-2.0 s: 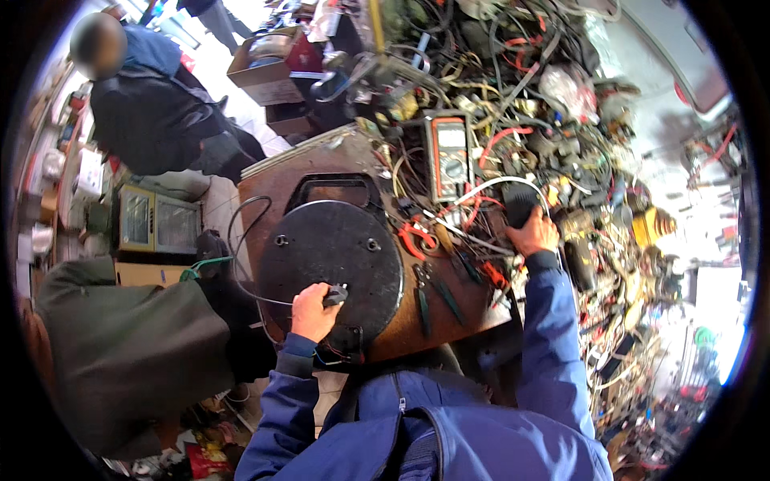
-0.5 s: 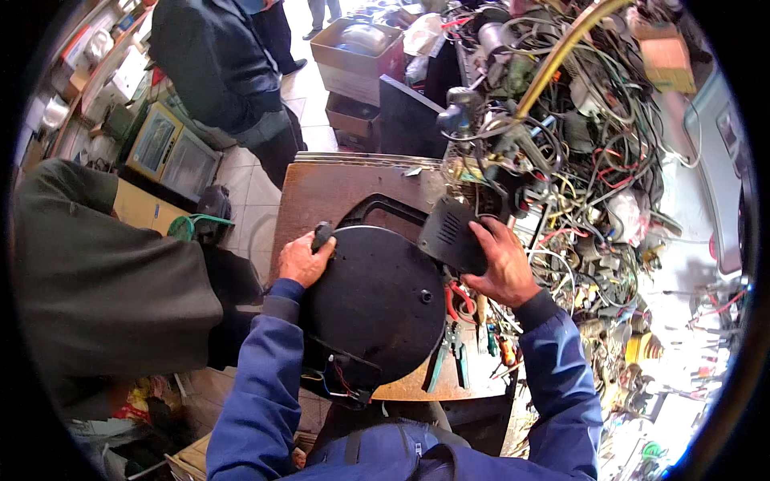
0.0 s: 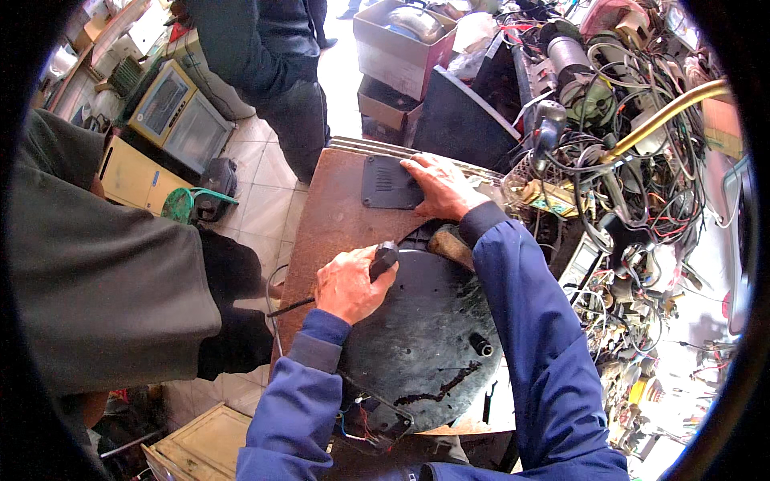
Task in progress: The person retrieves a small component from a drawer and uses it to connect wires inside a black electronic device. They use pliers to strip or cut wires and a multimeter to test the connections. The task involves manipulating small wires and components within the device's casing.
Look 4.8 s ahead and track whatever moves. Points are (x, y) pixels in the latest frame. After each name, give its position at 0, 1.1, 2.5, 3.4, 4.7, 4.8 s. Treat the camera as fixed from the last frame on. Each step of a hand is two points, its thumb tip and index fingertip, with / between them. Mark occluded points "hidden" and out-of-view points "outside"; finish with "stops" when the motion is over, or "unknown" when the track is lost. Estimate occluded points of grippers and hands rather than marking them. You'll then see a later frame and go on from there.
black power plug with cord: (384, 259) (303, 244) (261, 439) (301, 465) (283, 463) (308, 480)
pair of multimeter test probes: hidden (527, 402) (592, 391) (530, 414) (510, 424) (507, 440)
left hand: (394, 267)/(380, 253) (321, 255)/(315, 253) (275, 432)/(271, 428) (304, 478)/(306, 456) (301, 473)/(293, 452) outside/(318, 465)
right hand: (419, 211)/(405, 164) (494, 438)/(490, 444) (586, 388)/(583, 383) (529, 406)/(524, 400) (495, 420)/(490, 409) (500, 436)/(488, 424)

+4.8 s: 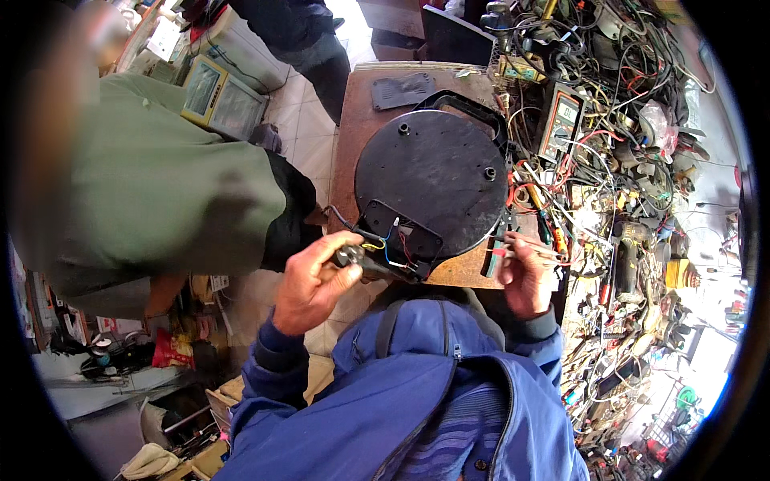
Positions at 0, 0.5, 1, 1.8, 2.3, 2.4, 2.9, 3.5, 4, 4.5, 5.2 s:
black power plug with cord: (348, 256) (399, 269) (395, 270) (352, 288) (345, 250) (347, 245) (353, 245) stops
pair of multimeter test probes: (527, 249) (453, 271) (448, 270) (396, 289) (371, 245) (371, 237) (378, 244) stops
left hand: (356, 267)/(356, 240) (402, 286)/(404, 255) (402, 281)/(396, 260) (358, 298)/(358, 281) (332, 243)/(338, 235) (334, 234)/(341, 226) (346, 234)/(352, 228) stops
right hand: (519, 243)/(507, 236) (445, 262)/(427, 257) (437, 261)/(424, 265) (398, 285)/(384, 280) (411, 300)/(416, 297) (416, 295)/(426, 288) (409, 283)/(421, 279) (412, 277)/(421, 275) (412, 277)/(420, 276) (413, 277)/(421, 277) (412, 277)/(418, 271)

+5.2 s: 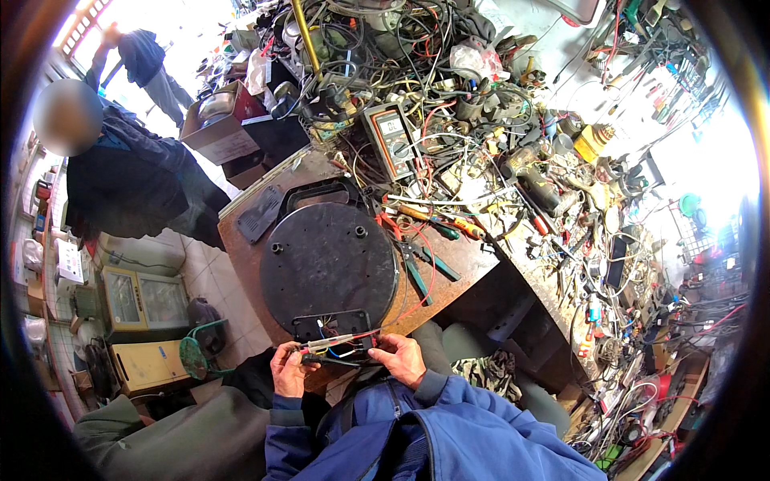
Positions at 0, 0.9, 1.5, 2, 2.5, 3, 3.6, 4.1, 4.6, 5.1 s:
black power plug with cord: (307, 356) (306, 357) (305, 358) (306, 356) (306, 356) (305, 356) (313, 357) (326, 367) (308, 395) (170, 394)
pair of multimeter test probes: (326, 343) (325, 343) (325, 344) (326, 342) (327, 342) (326, 343) (331, 340) (360, 337) (401, 302) (471, 155)
left hand: (296, 353)/(297, 345) (295, 353)/(298, 346) (297, 353)/(299, 346) (297, 353)/(299, 345) (297, 353)/(299, 345) (297, 353)/(299, 345) (304, 352)/(307, 343) (337, 366)/(327, 357) (321, 389)/(301, 383) (179, 387)/(161, 380)
right hand: (370, 351)/(373, 342) (371, 352)/(378, 345) (371, 353)/(378, 341) (371, 353)/(377, 340) (372, 353)/(379, 344) (371, 353)/(377, 347) (372, 347)/(376, 347) (373, 307)/(361, 326) (402, 269)/(406, 282) (468, 159)/(482, 153)

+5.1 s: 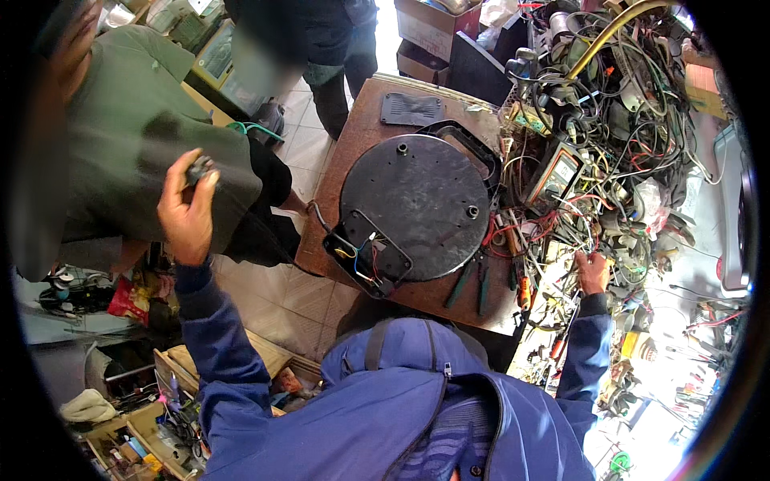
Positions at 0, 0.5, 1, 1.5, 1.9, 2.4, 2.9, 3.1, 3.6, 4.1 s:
black power plug with cord: (199, 170) (332, 167) (321, 200) (322, 196) hidden hidden hidden hidden hidden hidden
left hand: (214, 172)/(203, 152) (339, 169)/(343, 159) (334, 210)/(332, 190) (332, 199)/(330, 188) (345, 192)/(347, 188) (344, 211)/(345, 206) (339, 207)/(340, 206) (338, 206)/(340, 205) (340, 209)/(339, 204) (345, 212)/(344, 206)
right hand: (579, 254)/(588, 262) (493, 290)/(502, 283) (421, 299)/(426, 296) (433, 295)/(439, 296) (454, 265)/(461, 262) (474, 242)/(477, 237) (473, 240)/(476, 238) (472, 240)/(476, 238) (484, 248)/(481, 248) (467, 267)/(467, 270)

